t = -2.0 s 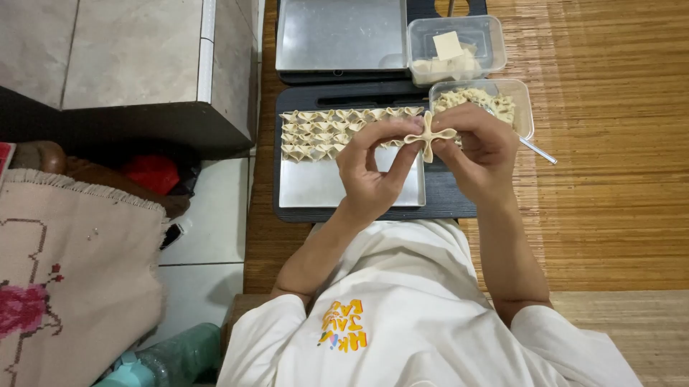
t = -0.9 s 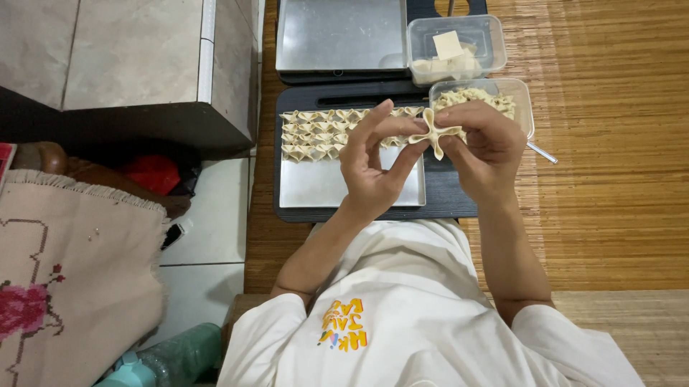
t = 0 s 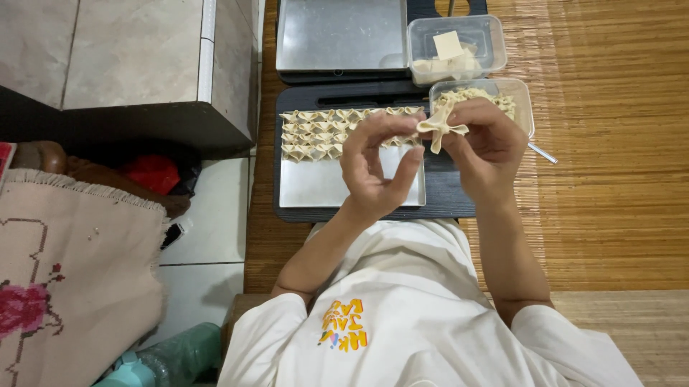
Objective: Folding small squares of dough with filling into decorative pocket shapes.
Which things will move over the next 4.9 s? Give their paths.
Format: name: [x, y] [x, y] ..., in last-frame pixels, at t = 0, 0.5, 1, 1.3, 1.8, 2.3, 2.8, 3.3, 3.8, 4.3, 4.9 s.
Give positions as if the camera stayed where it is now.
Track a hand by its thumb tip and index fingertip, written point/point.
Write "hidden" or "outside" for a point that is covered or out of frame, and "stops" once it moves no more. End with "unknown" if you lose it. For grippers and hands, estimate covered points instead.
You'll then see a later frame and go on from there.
four-petal folded dumpling: [440, 127] [432, 134] [432, 124] [427, 134] [429, 132] [434, 126] [425, 137] [422, 127] [424, 137] [422, 141] [418, 132]
right hand: [440, 131]/[449, 124] [436, 135]/[440, 127] [434, 129]/[442, 121] [433, 135]/[438, 125] [436, 133]/[442, 120] [434, 131]/[442, 125] [431, 139]/[434, 129] [417, 140]/[432, 130] [429, 137]/[433, 130] [425, 141]/[427, 132] [419, 141]/[424, 133]

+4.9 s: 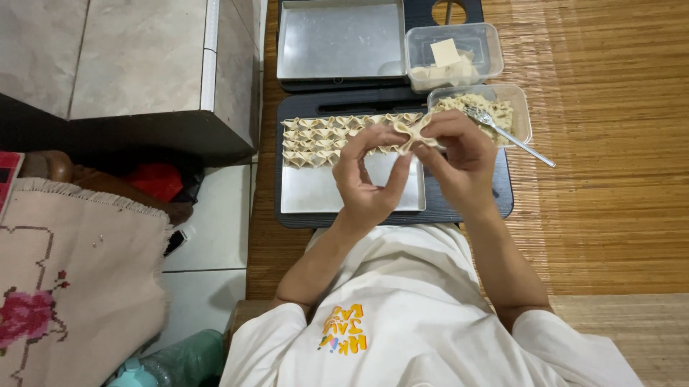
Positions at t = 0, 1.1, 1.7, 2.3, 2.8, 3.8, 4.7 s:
four-petal folded dumpling: [416, 134] [411, 147] [404, 144] [415, 141] [411, 144] [410, 145] [369, 163]
left hand: [411, 151]/[382, 125] [407, 151]/[385, 132] [399, 148]/[377, 134] [399, 154]/[371, 128] [407, 152]/[381, 121] [399, 156]/[369, 127] [274, 166]/[252, 153]
right hand: [417, 143]/[422, 136] [414, 153]/[417, 142] [405, 164]/[421, 151] [420, 144]/[424, 138] [415, 145]/[415, 139] [411, 150]/[417, 142] [376, 172]/[371, 164]

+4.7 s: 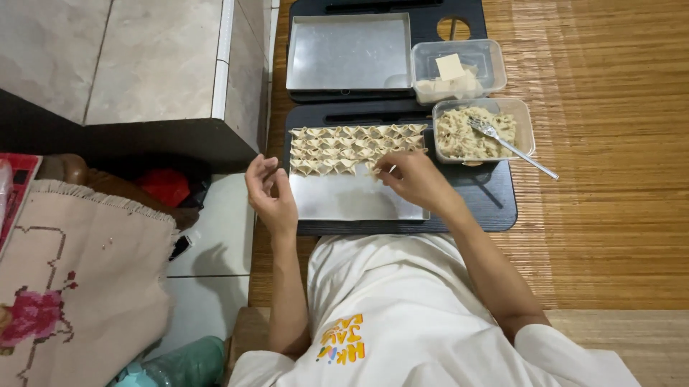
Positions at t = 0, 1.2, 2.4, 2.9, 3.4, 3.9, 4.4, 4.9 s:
square dough wrapper: [450, 67] [450, 67] [450, 67] [450, 67] [475, 62] [476, 60] [481, 44] [465, 153]
left hand: [282, 170]/[261, 156] [301, 179]/[284, 163] [355, 143]/[355, 125] [463, 73]/[464, 50] [463, 71]/[464, 52] [461, 70]/[464, 52] [460, 77]/[460, 60] [424, 145]/[422, 119]
right hand: [383, 178]/[378, 169] [374, 167]/[372, 163] [423, 183]/[422, 177] [434, 193]/[431, 186] [429, 193]/[426, 187] [429, 194]/[425, 187] [440, 177]/[435, 168] [453, 158]/[456, 148]

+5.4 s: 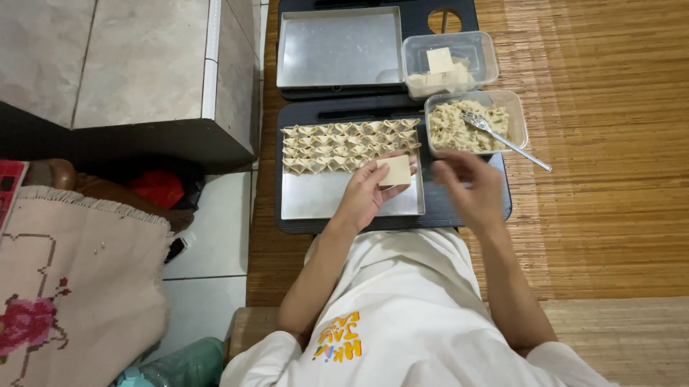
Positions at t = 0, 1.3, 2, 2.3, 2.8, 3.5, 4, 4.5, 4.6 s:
square dough wrapper: [394, 171] [395, 180] [395, 181] [392, 178] [411, 144] [433, 134] stops
metal fork: [507, 142] [525, 104] [515, 111] [526, 112] [539, 117] [490, 137] [498, 133] [488, 134] [489, 134]
left hand: [389, 164]/[399, 151] [389, 183]/[397, 161] [389, 185]/[392, 160] [387, 185]/[388, 157] [398, 151]/[406, 124] [409, 135]/[426, 108] stops
right hand: [436, 166]/[437, 156] [535, 102]/[533, 101] [529, 105]/[520, 105] [553, 102]/[538, 105] [579, 120]/[561, 122] [533, 138]/[524, 136] [540, 138]/[528, 135] [532, 137]/[524, 137] [533, 136]/[525, 136]

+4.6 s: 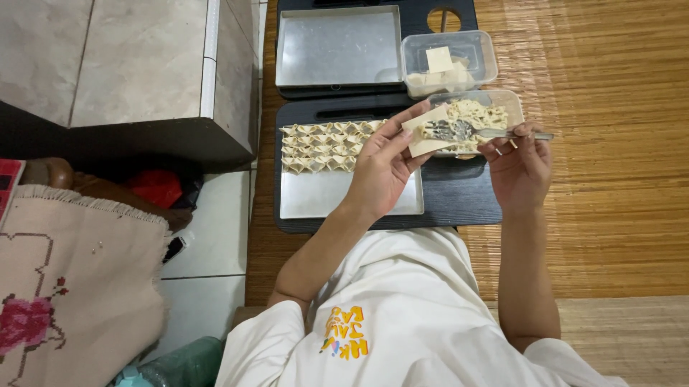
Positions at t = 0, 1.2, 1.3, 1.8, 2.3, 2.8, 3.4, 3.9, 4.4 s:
square dough wrapper: [428, 130] [428, 114] [431, 117] [417, 117] [408, 109] [403, 105] [385, 141] [386, 149] [390, 147]
metal fork: [489, 132] [512, 122] [520, 122] [535, 114] [477, 126] [484, 122] [526, 123] [515, 121] [516, 119]
left hand: [410, 131]/[421, 104] [401, 124]/[399, 109] [402, 120]/[402, 88] [395, 109]/[410, 95] [384, 107]/[391, 87] [378, 101]/[386, 82] [371, 142]/[380, 123] [374, 155]/[380, 130] [377, 154]/[384, 127]
right hand: [533, 134]/[525, 134] [556, 127]/[549, 123] [567, 128]/[565, 119] [588, 120]/[582, 114] [526, 134]/[514, 131] [531, 131]/[520, 127] [555, 118]/[550, 125] [538, 112]/[531, 117] [552, 113]/[544, 116]

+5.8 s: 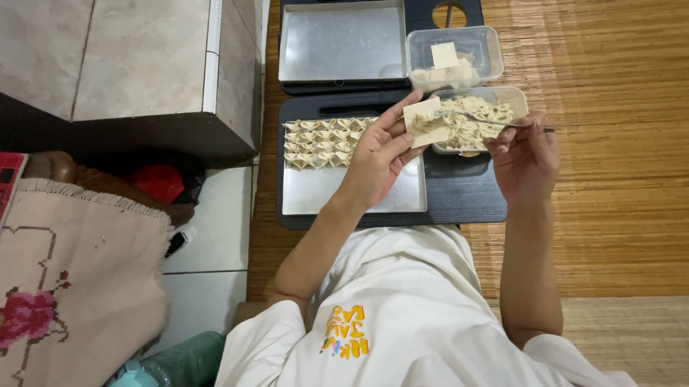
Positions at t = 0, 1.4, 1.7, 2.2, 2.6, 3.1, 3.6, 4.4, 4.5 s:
square dough wrapper: [426, 121] [418, 111] [411, 105] [416, 108] [412, 104] [407, 102] [400, 102] [412, 119] [414, 122]
metal fork: [491, 121] [524, 113] [517, 123] [492, 123] [498, 121] [519, 112] [527, 115] [508, 150] hidden
left hand: [413, 138]/[417, 91] [411, 134]/[402, 93] [411, 135]/[390, 101] [416, 131]/[392, 104] [413, 130]/[386, 103] [407, 129]/[385, 101] [403, 134]/[380, 108] [419, 137]/[389, 122] [422, 139]/[391, 123]
right hand: [543, 125]/[526, 124] [578, 124]/[565, 122] [573, 136]/[562, 130] [541, 131]/[528, 127] [548, 131]/[535, 128] [565, 129]/[559, 120] [554, 127]/[550, 122] [467, 151]/[481, 126] [446, 148]/[463, 120]

